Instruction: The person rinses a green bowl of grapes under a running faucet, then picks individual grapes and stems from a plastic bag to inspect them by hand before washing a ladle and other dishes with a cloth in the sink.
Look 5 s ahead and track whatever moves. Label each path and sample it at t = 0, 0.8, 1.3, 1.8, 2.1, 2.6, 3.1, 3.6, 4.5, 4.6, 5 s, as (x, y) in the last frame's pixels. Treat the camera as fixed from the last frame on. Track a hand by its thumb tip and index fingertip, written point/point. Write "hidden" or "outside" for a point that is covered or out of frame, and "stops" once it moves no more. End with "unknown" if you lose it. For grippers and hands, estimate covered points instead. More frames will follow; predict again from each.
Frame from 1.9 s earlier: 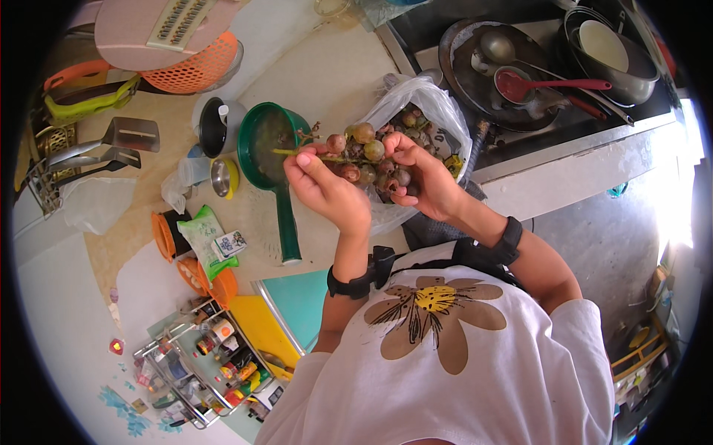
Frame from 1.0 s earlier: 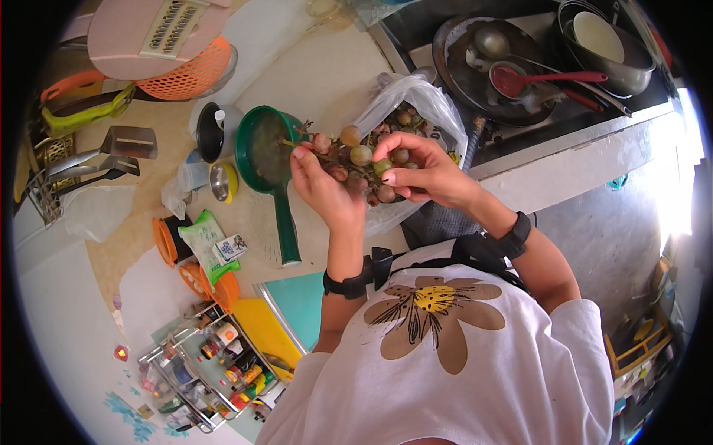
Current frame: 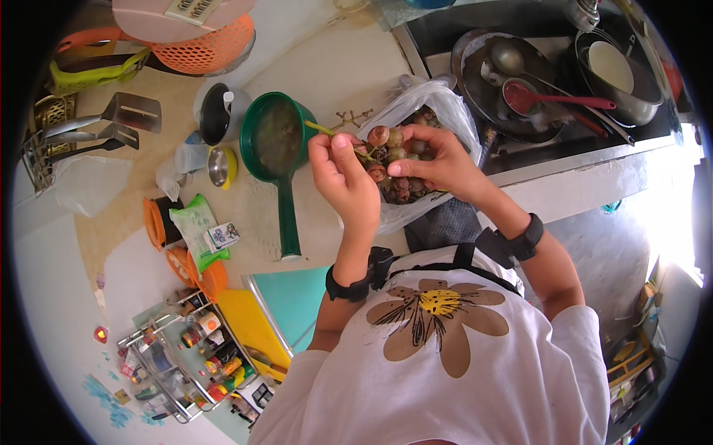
large grape bunch with green stem: (384, 154) (385, 158) (386, 160) (374, 163) (377, 163) (386, 164) (374, 170) (381, 163) (371, 164) (372, 165) (362, 159)
left hand: (336, 135)/(343, 144) (335, 148)/(345, 153) (354, 156)/(363, 160) (342, 154)/(354, 160) (336, 149)/(351, 154) (329, 147)/(345, 152) (324, 133)/(336, 140) (336, 129)/(349, 138) (309, 142)/(331, 144) (310, 143)/(331, 146) (314, 149)/(317, 147)
right hand: (394, 161)/(397, 152) (426, 113)/(424, 110) (281, 111)/(286, 122) (373, 153)/(362, 133) (387, 160)/(378, 130) (416, 161)/(411, 145) (397, 159)/(379, 145) (396, 166)/(390, 142) (396, 164)/(394, 145) (395, 172)/(395, 152) (405, 156)/(405, 147)

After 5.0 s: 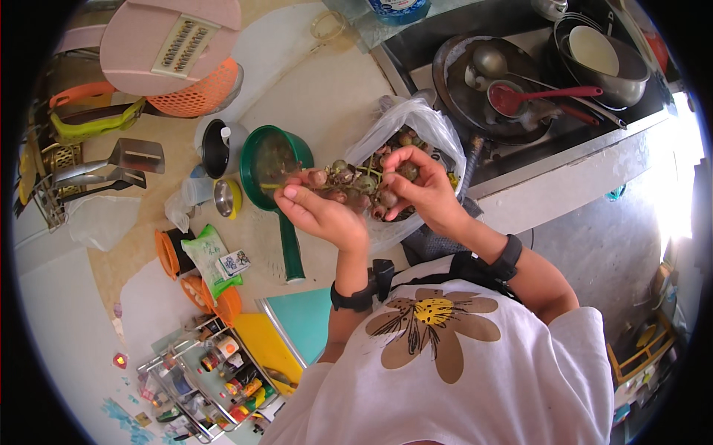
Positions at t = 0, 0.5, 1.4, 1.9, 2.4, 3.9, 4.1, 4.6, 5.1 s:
large grape bunch with green stem: (349, 185) (352, 199) (350, 187) (359, 172) (343, 172) (379, 176) (381, 176) (361, 164) (379, 182)
left hand: (303, 180)/(306, 178) (314, 154)/(328, 160) (344, 162)/(347, 157) (360, 163)/(366, 160) (344, 160)/(342, 169) (338, 165)/(339, 171) (337, 165)/(338, 170) (346, 160)/(345, 156) (354, 159)/(354, 158)
right hand: (389, 178)/(388, 168) (379, 164)/(367, 172) (374, 192)/(372, 176) (382, 179)/(383, 172) (414, 154)/(395, 163) (414, 183)/(417, 184) (420, 186)/(418, 188) (385, 139)/(358, 163) (277, 139)/(283, 149)

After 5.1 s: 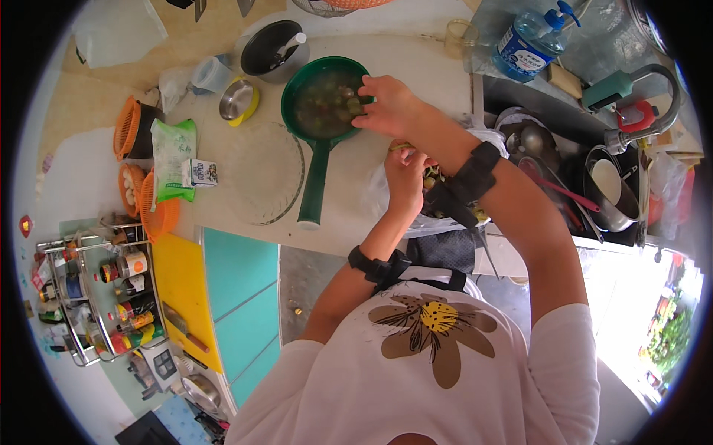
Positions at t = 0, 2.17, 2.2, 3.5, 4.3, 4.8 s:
large grape bunch with green stem: (429, 176) (467, 173) (466, 173) (470, 181) (426, 155) (490, 182)
left hand: (421, 144)/(421, 143) (447, 163)/(437, 158) (447, 163)/(437, 158) (432, 159)/(433, 159) (406, 146)/(400, 142) (467, 173)/(462, 166)
right hand: (364, 80)/(353, 92) (468, 192)/(466, 174) (468, 193)/(466, 175) (502, 198)/(493, 179) (520, 210)/(509, 199) (545, 219)/(531, 197)

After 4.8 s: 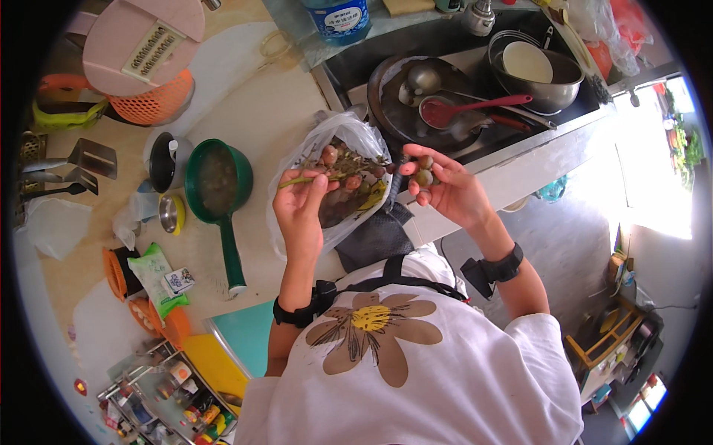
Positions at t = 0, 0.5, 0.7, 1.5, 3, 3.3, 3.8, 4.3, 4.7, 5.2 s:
large grape bunch with green stem: (348, 169) (400, 140) (414, 143) (418, 145) (435, 150) stops
green and red grape bunch: hidden hidden hidden hidden hidden (309, 200) (299, 201) (323, 206) (327, 197) (330, 200)
left hand: (319, 177)/(312, 175) (370, 143)/(367, 144) (388, 144)/(387, 145) (408, 154)/(407, 147) (315, 191)/(308, 185) (304, 197)/(297, 201) (288, 197)/(289, 204) (312, 193)/(317, 199) (316, 192)/(321, 197) (327, 186)/(327, 196)
right hand: (439, 161)/(410, 149) (487, 170)/(467, 150) (497, 169)/(475, 152) (512, 173)/(494, 159) (362, 165)/(349, 157) (350, 143)/(330, 123) (343, 180)/(333, 182) (333, 171)/(322, 177) (343, 170)/(326, 175) (337, 165)/(328, 179)

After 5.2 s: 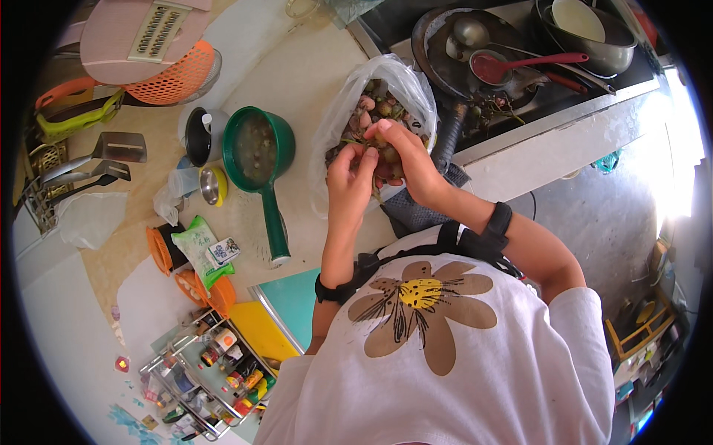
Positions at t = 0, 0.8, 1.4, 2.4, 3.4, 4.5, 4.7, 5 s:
green and red grape bunch: (378, 162) (376, 160) (376, 158) (347, 145) (358, 152) (339, 151) (349, 153) (354, 151)
left hand: (374, 148)/(375, 158) (356, 140)/(372, 145) (350, 140)/(367, 147) (330, 142)/(341, 165) (357, 163)/(365, 163) (320, 166)/(334, 177) (317, 184)/(328, 198) (325, 182)/(328, 211)
right hand: (384, 124)/(375, 140) (375, 123)/(374, 141) (387, 112)/(378, 134) (419, 106)/(406, 118) (369, 157)/(368, 147) (426, 115)/(417, 119) (412, 131)/(397, 137) (414, 147)/(391, 148)

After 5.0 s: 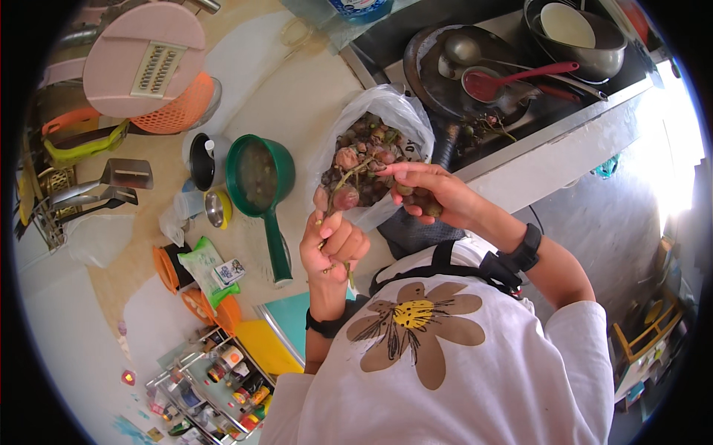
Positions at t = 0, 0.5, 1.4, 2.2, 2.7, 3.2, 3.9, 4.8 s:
green and red grape bunch: (344, 181) (451, 107) hidden hidden hidden hidden hidden hidden
small purple grape bunch: hidden hidden (373, 185) (346, 180) (349, 180) (359, 185) (334, 185) (357, 172)
left hand: (319, 212)/(322, 238) (448, 115)/(451, 124) (362, 188)/(357, 188) (307, 184)/(311, 188) (318, 164)/(319, 168) (323, 157)/(325, 161) (294, 158)/(300, 179) (313, 152)/(326, 171)
right hand: (403, 174)/(382, 174) (549, 147)/(527, 141) (272, 147)/(263, 160) (366, 173)/(353, 150) (348, 172)/(340, 156) (359, 161)/(354, 162) (367, 190)/(360, 198) (370, 189)/(373, 177)

